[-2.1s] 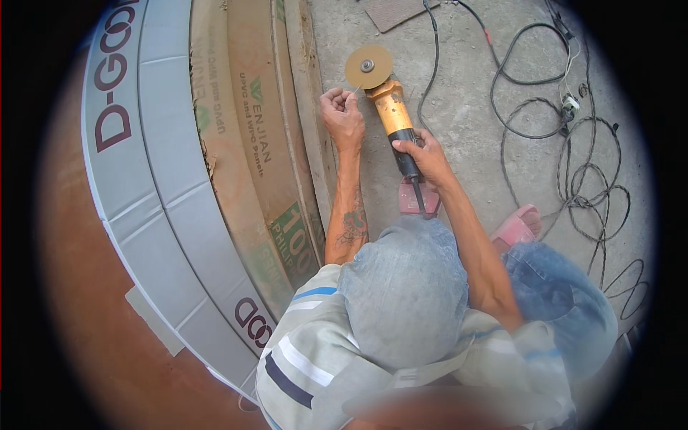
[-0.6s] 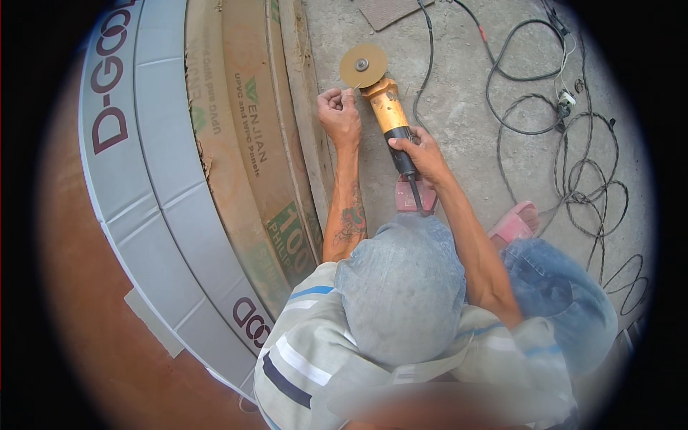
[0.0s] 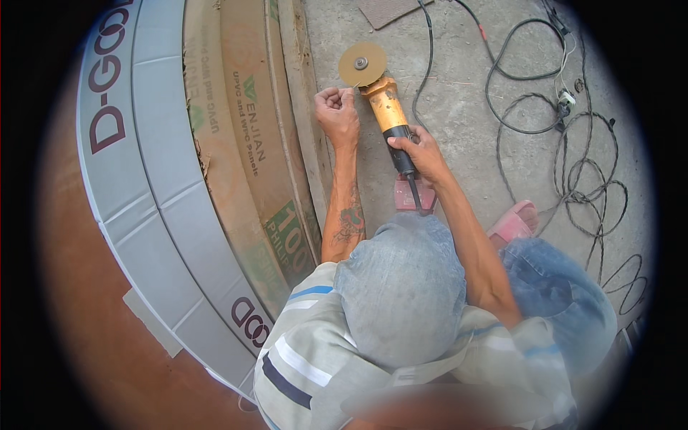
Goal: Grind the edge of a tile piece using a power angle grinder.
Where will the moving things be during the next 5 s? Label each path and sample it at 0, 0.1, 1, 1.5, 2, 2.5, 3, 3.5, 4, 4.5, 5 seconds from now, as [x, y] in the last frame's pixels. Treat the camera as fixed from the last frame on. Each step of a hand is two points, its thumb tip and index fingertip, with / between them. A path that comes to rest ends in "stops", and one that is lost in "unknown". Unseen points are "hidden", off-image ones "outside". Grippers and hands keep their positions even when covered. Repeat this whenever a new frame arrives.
yellow and black angle grinder: [386, 106] [386, 106] [387, 108] [387, 108] [387, 108] [388, 109] [394, 112] [397, 117] [391, 113] [386, 112] [377, 110]
thin metal nail: [351, 88] [352, 88] [351, 87] [350, 87] [348, 86] [355, 92] [375, 74] [379, 72] [374, 73] [348, 72] [325, 70]
left hand: [350, 90]/[336, 89] [351, 90]/[336, 89] [350, 91]/[334, 88] [348, 91]/[335, 89] [343, 89]/[338, 90] [344, 96]/[337, 93] [361, 82]/[365, 78] [367, 88]/[350, 75] [366, 89]/[333, 81] [339, 86]/[322, 85] [313, 87]/[300, 89]
right hand: [392, 142]/[403, 130] [392, 142]/[403, 130] [393, 142]/[404, 131] [393, 141]/[404, 130] [393, 140]/[404, 127] [392, 143]/[400, 130] [392, 144]/[395, 134] [394, 144]/[397, 137] [393, 145]/[397, 137] [393, 146]/[396, 138] [385, 144]/[389, 138]

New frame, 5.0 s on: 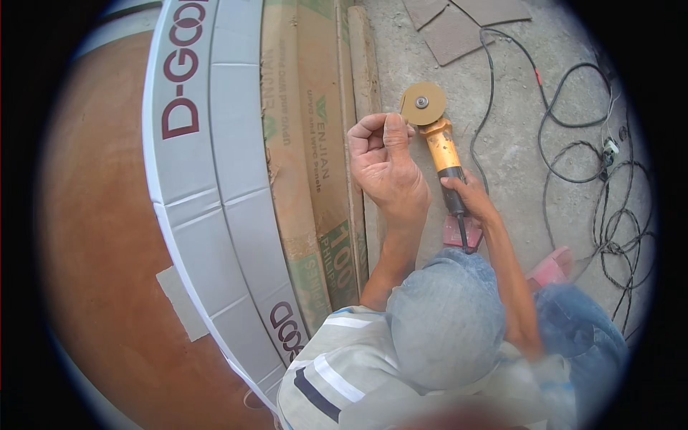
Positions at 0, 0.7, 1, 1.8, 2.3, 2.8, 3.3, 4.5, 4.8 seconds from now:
thin metal nail: [402, 104] [146, 199] hidden hidden [150, 165] stops
left hand: [397, 122]/[386, 121] [143, 204]/[139, 196] [142, 161]/[147, 142] [441, 198]/[431, 191] [467, 159]/[463, 159] stops
right hand: [446, 181]/[449, 176] [452, 177]/[454, 174] [456, 177]/[457, 175] [460, 170]/[452, 177] [467, 209]/[465, 190] [466, 209]/[474, 178] [468, 207]/[472, 183] [475, 199]/[470, 190] [470, 205]/[470, 191]

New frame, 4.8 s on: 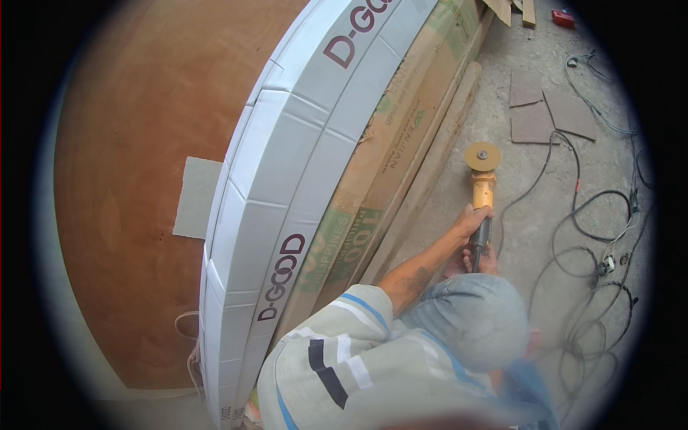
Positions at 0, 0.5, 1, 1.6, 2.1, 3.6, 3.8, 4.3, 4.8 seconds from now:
thin metal nail: [277, 64] [277, 64] [277, 64] [281, 66] [261, 38] [244, 53] [240, 53] [266, 71] hidden
left hand: [492, 213]/[484, 213] [491, 217]/[483, 213] [380, 159]/[384, 156] [274, 61]/[276, 56] [251, 45]/[252, 43] [235, 75]/[221, 67] [232, 78]/[218, 70] [254, 67]/[256, 68] [299, 114]/[294, 86]

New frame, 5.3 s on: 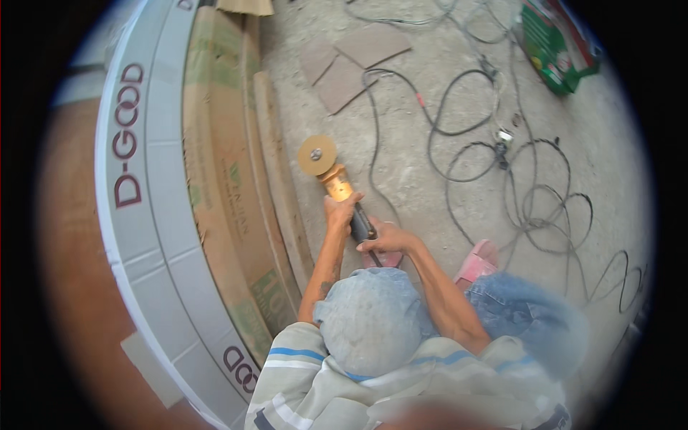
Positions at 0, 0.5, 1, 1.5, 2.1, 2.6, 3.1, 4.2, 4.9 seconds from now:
yellow and black angle grinder: [339, 188] [320, 187] [323, 189] [323, 189] [323, 189] [323, 189] [323, 189] [323, 189] hidden
white electrical plug with cord: [504, 135] [504, 135] [478, 137] [466, 132] [454, 128] [458, 133] [460, 172] [460, 172] hidden
black extension cord socket: [501, 150] [501, 150] [469, 147] [475, 144] [475, 147] [504, 139] [524, 135] [588, 108] hidden
left hand: [358, 192]/[343, 194] [334, 195]/[323, 192] [444, 174]/[427, 152] [469, 143]/[455, 130] [451, 140]/[444, 127] [463, 141]/[453, 131] [384, 150]/[373, 135] [108, 245]/[112, 248] unknown
right hand: [362, 242]/[368, 217] [520, 143]/[518, 151] [483, 133]/[481, 137] [466, 125]/[467, 135] [455, 115]/[448, 132] [456, 119]/[454, 129] [526, 128]/[529, 138] [525, 422]/[524, 413] [578, 429]/outside

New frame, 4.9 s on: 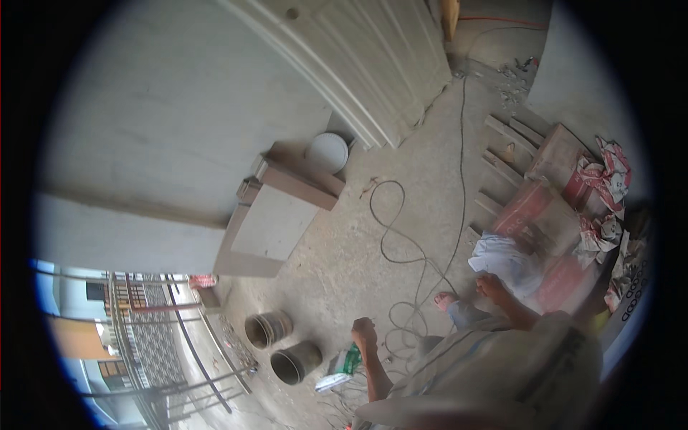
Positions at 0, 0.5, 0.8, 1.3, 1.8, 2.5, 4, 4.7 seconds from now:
left hand: [370, 324]/[367, 322] [359, 284]/[358, 284] [364, 139]/[364, 139] [428, 45]/[426, 47] [460, 11]/[458, 12] outside outside outside
right hand: [475, 281]/[476, 286] [486, 262]/[489, 260] [481, 140]/[481, 144] [531, 107]/[529, 108] [524, 27]/[522, 30] outside outside outside

